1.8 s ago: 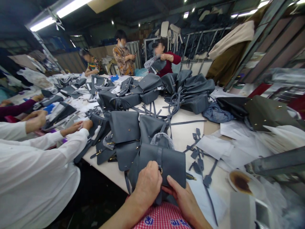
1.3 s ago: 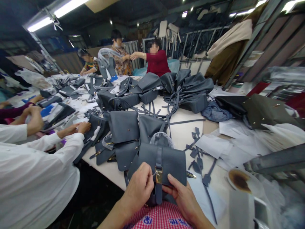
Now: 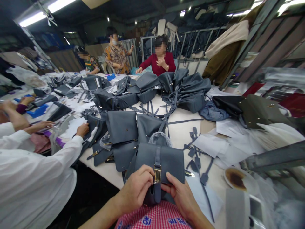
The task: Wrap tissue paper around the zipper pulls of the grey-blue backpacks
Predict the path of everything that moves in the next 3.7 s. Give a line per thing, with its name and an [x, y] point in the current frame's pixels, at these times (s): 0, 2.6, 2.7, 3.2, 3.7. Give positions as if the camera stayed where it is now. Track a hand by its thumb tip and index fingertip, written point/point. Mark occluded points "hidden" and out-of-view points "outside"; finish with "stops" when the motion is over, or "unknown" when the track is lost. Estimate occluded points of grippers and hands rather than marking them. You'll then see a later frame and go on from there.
grey-blue backpack with gold clasp: [160, 169] [141, 178] [144, 179] [147, 183] [148, 180]
right hand: [167, 171]/[165, 162] [155, 158]/[149, 161] [146, 173]/[145, 172] [157, 188]/[158, 195] unknown

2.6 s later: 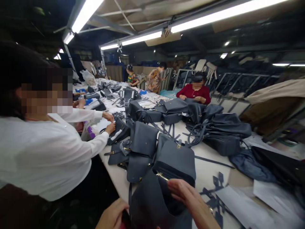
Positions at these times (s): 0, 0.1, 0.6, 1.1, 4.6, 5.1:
grey-blue backpack with gold clasp: [160, 194] [160, 198] [163, 206] [164, 204] hidden [177, 164]
right hand: [180, 180]/[170, 182] [169, 191]/[163, 191] [172, 215]/[171, 224] unknown

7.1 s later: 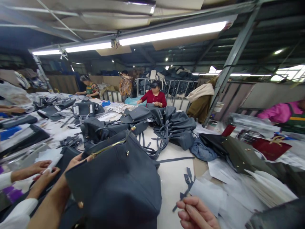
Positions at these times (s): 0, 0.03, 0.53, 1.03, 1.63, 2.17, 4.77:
grey-blue backpack with gold clasp: hidden hidden [114, 163] [106, 165] [108, 166] stops
white tissue paper sheets: [209, 194] [209, 194] [209, 194] [209, 194] [209, 194] [209, 194] [202, 183]

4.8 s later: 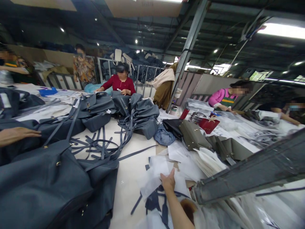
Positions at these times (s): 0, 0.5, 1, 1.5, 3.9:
white tissue paper sheets: [160, 175] [171, 176] [173, 175] [167, 172] [155, 176]
right hand: [162, 173]/[172, 169] [177, 175]/[178, 173] unknown

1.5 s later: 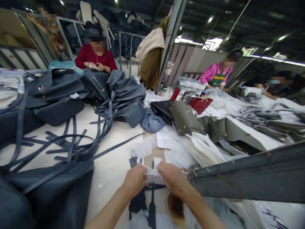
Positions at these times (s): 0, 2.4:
white tissue paper sheets: [152, 169] [137, 180]
left hand: [143, 176]/[146, 177] [132, 179]/[131, 174]
right hand: [169, 176]/[162, 175] [150, 168]/[147, 163]

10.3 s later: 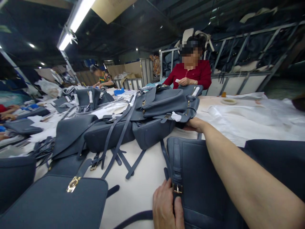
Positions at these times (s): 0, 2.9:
grey-blue backpack with loose straps: [191, 105] [251, 78]
right hand: [180, 120]/[180, 119] outside/[293, 29]

